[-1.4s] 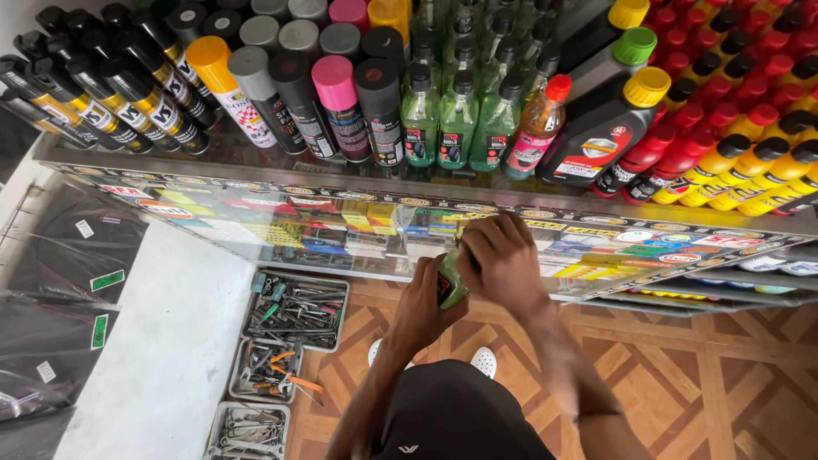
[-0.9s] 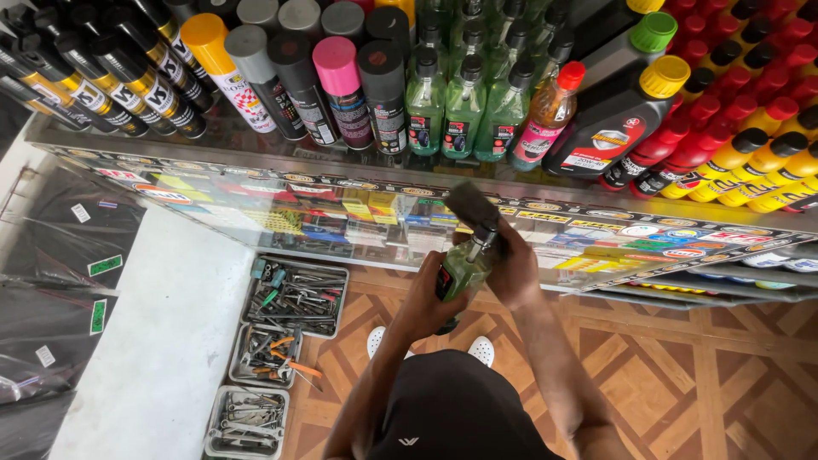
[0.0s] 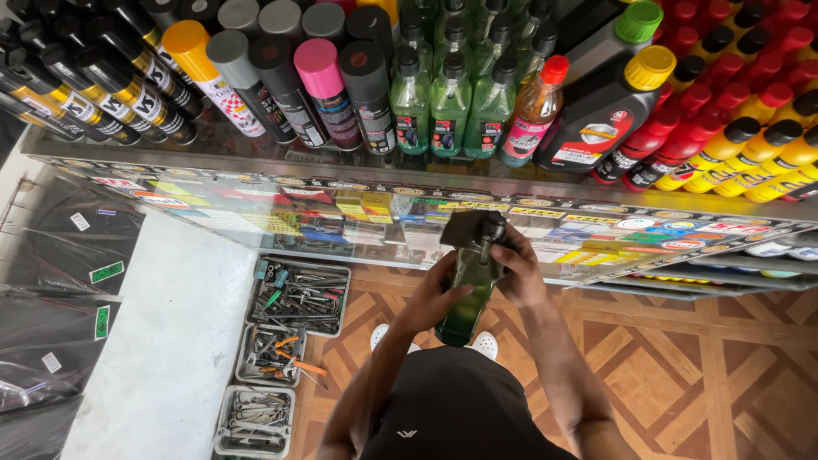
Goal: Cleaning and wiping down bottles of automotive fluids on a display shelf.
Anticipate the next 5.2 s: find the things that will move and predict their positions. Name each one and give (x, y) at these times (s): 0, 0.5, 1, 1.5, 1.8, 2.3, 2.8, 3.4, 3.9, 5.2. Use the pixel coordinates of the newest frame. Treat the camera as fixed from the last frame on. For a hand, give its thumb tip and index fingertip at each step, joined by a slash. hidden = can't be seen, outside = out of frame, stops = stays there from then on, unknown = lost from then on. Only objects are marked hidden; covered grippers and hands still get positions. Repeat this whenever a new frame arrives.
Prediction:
green fluid bottle with black cap: (468, 289) (495, 229) (538, 221) (534, 213) (534, 152) outside outside outside (405, 1) outside
dark wiping cloth: (465, 230) (498, 288) (547, 274) (567, 198) (541, 116) hidden hidden hidden hidden hidden
left hand: (475, 289)/(475, 265) (503, 242)/(466, 203) (544, 239)/(514, 198) (546, 235)/(494, 193) (555, 201)/(505, 121) outside outside (421, 32)/outside (417, 53)/outside outside
right hand: (493, 247)/(484, 226) (511, 270)/(497, 253) (557, 268)/(545, 263) (546, 231)/(556, 193) (542, 171)/(532, 109) outside outside (430, 9)/outside (431, 32)/(433, 20) outside

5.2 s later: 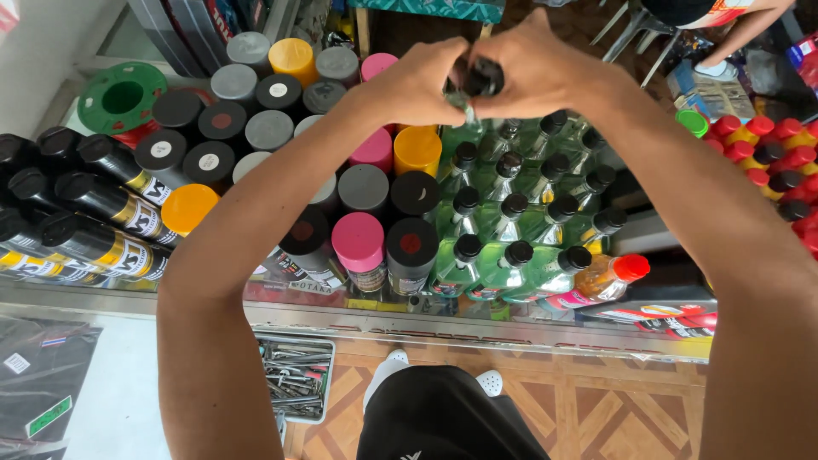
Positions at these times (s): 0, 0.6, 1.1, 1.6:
green fluid bottle with black cap: (470, 100) (523, 74) (547, 278) (550, 431)
dark wiping cloth: hidden hidden (764, 200) outside
left hand: (458, 121)/(466, 70) (538, 79)/(540, 11) (565, 330)/(555, 246) (547, 445)/(520, 379)

